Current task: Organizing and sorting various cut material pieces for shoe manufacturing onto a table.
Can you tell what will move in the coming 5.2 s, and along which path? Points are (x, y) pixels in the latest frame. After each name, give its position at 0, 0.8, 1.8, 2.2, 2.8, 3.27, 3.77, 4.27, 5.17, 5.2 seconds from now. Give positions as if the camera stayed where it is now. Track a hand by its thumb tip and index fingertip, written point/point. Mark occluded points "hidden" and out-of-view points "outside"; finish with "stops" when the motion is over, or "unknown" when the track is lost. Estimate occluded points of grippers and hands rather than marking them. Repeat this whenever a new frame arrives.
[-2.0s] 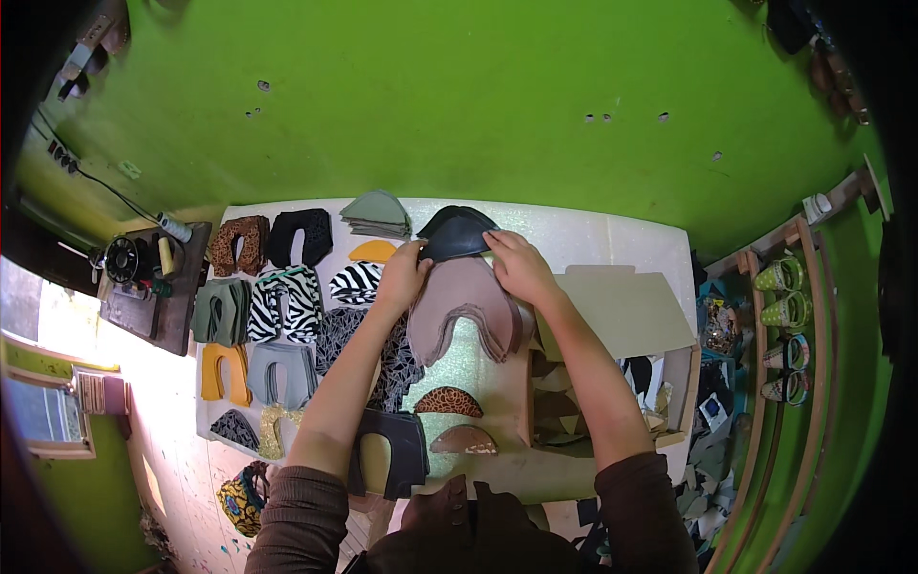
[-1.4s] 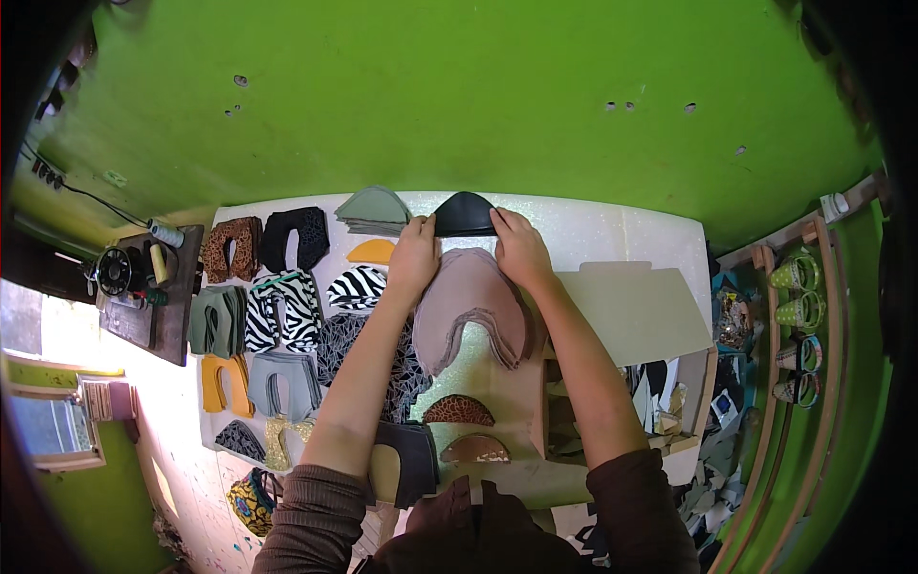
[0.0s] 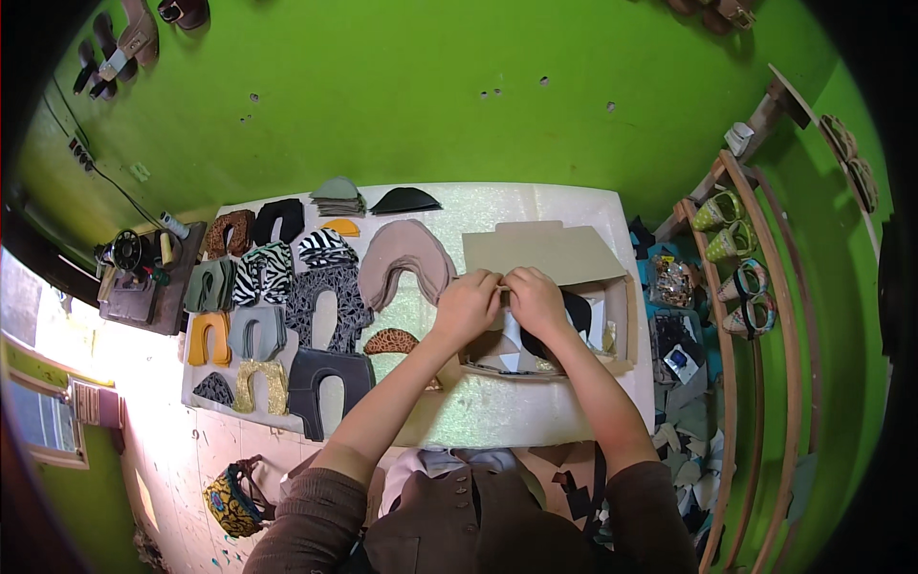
black half-moon leather pieces: hidden (571, 307) (560, 321) (551, 305) (513, 298) (480, 293) (426, 308) (391, 322) (373, 318) (375, 317)
left hand: (495, 291)/(497, 279) (542, 331)/(544, 317) (532, 316)/(535, 296) (513, 305)/(514, 295) (478, 285)/(482, 280) (433, 291)/(437, 283) (401, 303)/(406, 295) (377, 313)/(388, 308) (379, 336)/(373, 299) (380, 335)/(374, 298)
right hand: (514, 289)/(507, 285) (578, 311)/(577, 297) (561, 323)/(562, 315) (556, 294)/(554, 282) (508, 320)/(515, 270) (490, 305)/(501, 253) (437, 329)/(432, 279) (411, 337)/(390, 296) (396, 338)/(385, 290) (398, 338)/(390, 289)

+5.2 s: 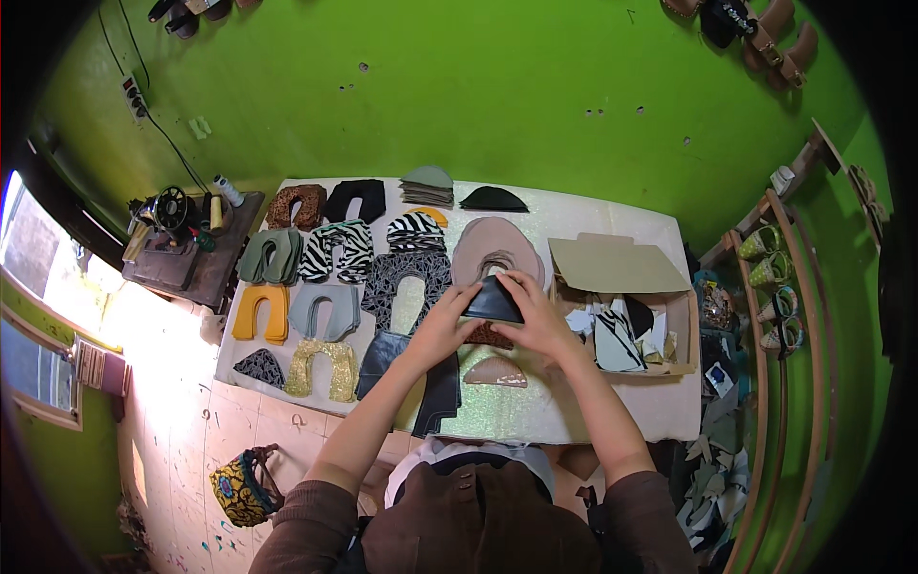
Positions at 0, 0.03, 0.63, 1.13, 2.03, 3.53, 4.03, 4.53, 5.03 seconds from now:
black half-moon leather pieces: (492, 301) (493, 300) (511, 263) (509, 221) (493, 203) (499, 195) stops
zebra-print half-moon pieces: hidden hidden hidden hidden hidden (656, 344) (656, 344) (648, 322) (661, 333)
left hand: (481, 323)/(481, 285) (482, 322)/(481, 284) (493, 287)/(482, 252) (476, 234)/(471, 225) (467, 214)/(453, 203) (559, 297)/(561, 281) (598, 316)/(599, 308) (592, 322)/(593, 313) (597, 327)/(601, 305)
right hand: (498, 326)/(498, 276) (500, 326)/(503, 276) (541, 277)/(539, 266) (532, 235)/(530, 229) (516, 218)/(518, 211) (590, 298)/(584, 292) (614, 325)/(611, 315) (582, 364)/(588, 333) (604, 336)/(596, 324)

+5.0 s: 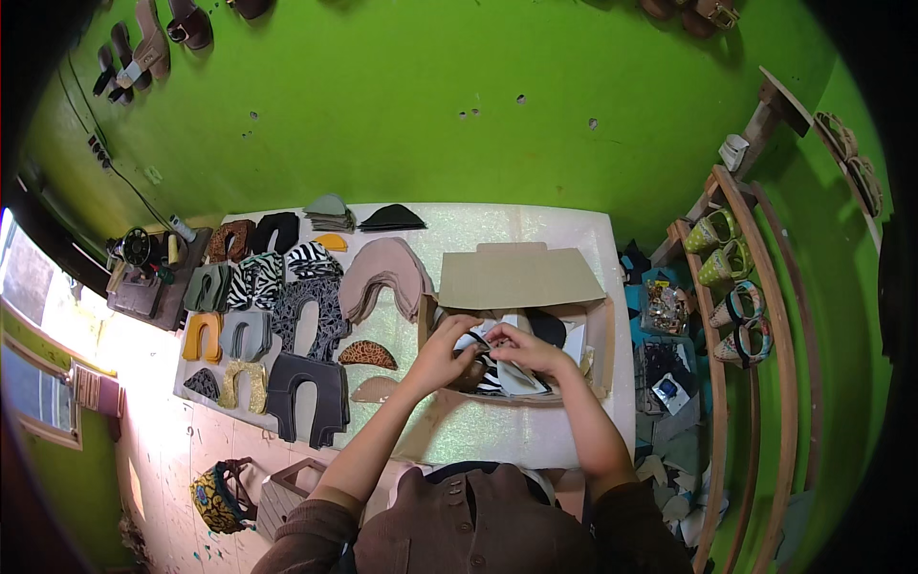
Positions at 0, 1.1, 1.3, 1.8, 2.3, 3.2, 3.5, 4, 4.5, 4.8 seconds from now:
black half-moon leather piece: hidden (470, 325) (469, 320) (464, 318) (495, 319) (487, 324) (477, 325) (463, 333) (441, 329) (420, 321)
left hand: (475, 347)/(479, 323) (443, 337)/(445, 334) (439, 330)/(445, 324) (428, 331)/(438, 319) (451, 337)/(467, 332) (450, 339)/(465, 333) (450, 344)/(463, 338) (429, 350)/(441, 340) (404, 341)/(418, 333) (385, 332)/(401, 324)
right hand: (490, 355)/(487, 342) (514, 366)/(517, 348) (521, 349)/(522, 338) (539, 335)/(535, 325) (494, 349)/(484, 332) (482, 357)/(472, 339) (488, 348)/(487, 326) (497, 338)/(494, 323) (473, 345)/(475, 316) (452, 343)/(455, 309)

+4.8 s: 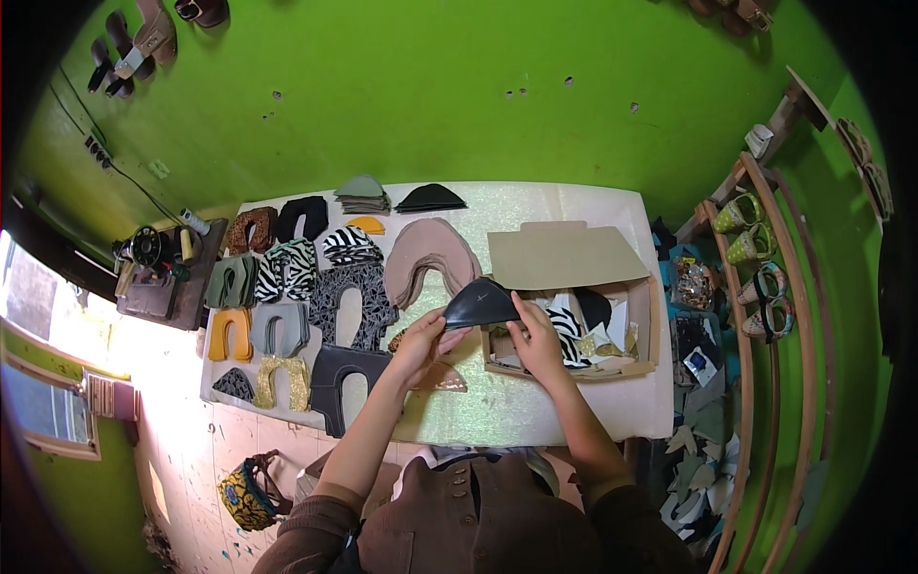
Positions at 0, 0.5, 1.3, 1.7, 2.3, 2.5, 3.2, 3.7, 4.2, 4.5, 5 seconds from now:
black half-moon leather piece: (480, 304) (442, 295) (436, 222) (432, 198) stops
left hand: (442, 317)/(455, 308) (410, 310)/(423, 300) (410, 239)/(406, 229) (410, 213)/(407, 201) (413, 213)/(407, 198) (414, 216)/(413, 204) (497, 259)/(501, 245) (533, 307)/(538, 299) (537, 323)/(538, 317) (530, 327)/(533, 318) (538, 321)/(535, 309)
right hand: (510, 324)/(515, 292) (476, 313)/(473, 283) (464, 238)/(457, 221) (462, 216)/(455, 198) (463, 215)/(455, 197) (465, 216)/(453, 199) (509, 264)/(500, 258) (557, 308)/(546, 306) (544, 351)/(553, 332) (556, 343)/(561, 328) (564, 336)/(563, 309)

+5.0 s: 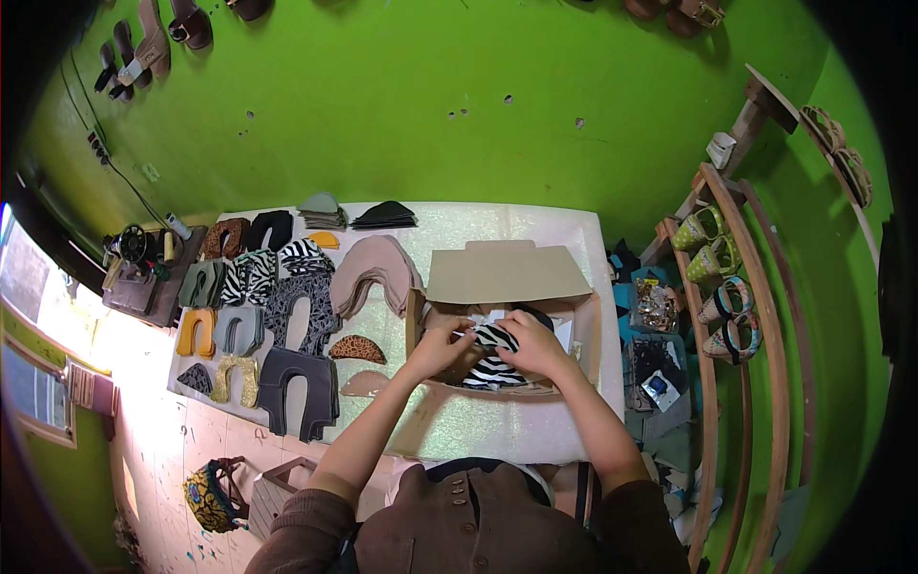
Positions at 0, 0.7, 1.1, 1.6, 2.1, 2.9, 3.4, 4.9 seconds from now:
zebra-print half-moon piece: (493, 336) (489, 335) (482, 333) (425, 334) (326, 295) (295, 255) stops
left hand: (471, 335)/(471, 324) (460, 335)/(463, 323) (454, 338)/(458, 326) (406, 338)/(414, 329) (328, 312)/(327, 294) (298, 270)/(298, 255) (298, 271)/(298, 256) (464, 339)/(465, 332)
right hand: (498, 351)/(499, 325) (498, 348)/(499, 320) (495, 345)/(494, 314) (442, 347)/(438, 316) (345, 307)/(341, 286) (314, 263)/(313, 245) (314, 268)/(313, 248) (487, 358)/(490, 344)

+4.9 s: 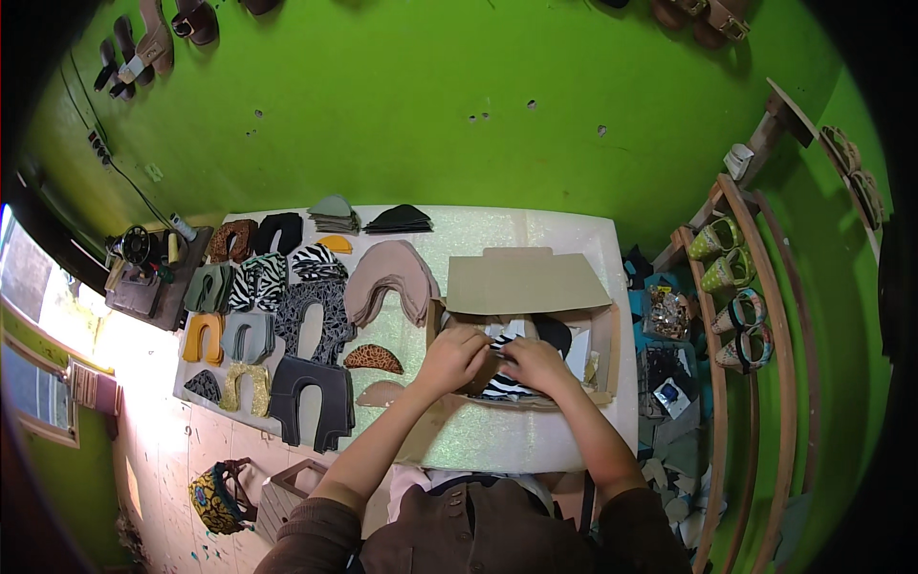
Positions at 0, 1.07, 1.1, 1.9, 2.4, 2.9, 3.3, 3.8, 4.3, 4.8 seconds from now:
zebra-print half-moon pieces: (503, 370) (500, 350) (501, 349) (480, 334) (478, 332) (495, 356) (496, 358) (493, 361) (484, 371) (426, 341)
left hand: (486, 351)/(487, 343) (479, 355)/(479, 347) (477, 352)/(477, 345) (451, 340)/(450, 334) (445, 337)/(452, 331) (468, 358)/(478, 350) (469, 362)/(480, 353) (473, 366)/(481, 359) (465, 375)/(474, 365) (405, 354)/(413, 344)
right hand: (507, 368)/(510, 353) (513, 349)/(508, 340) (515, 350)/(509, 340) (513, 365)/(507, 335) (526, 345)/(532, 313) (506, 374)/(496, 343) (505, 374)/(493, 342) (500, 378)/(486, 343) (486, 386)/(476, 354) (449, 352)/(453, 321)

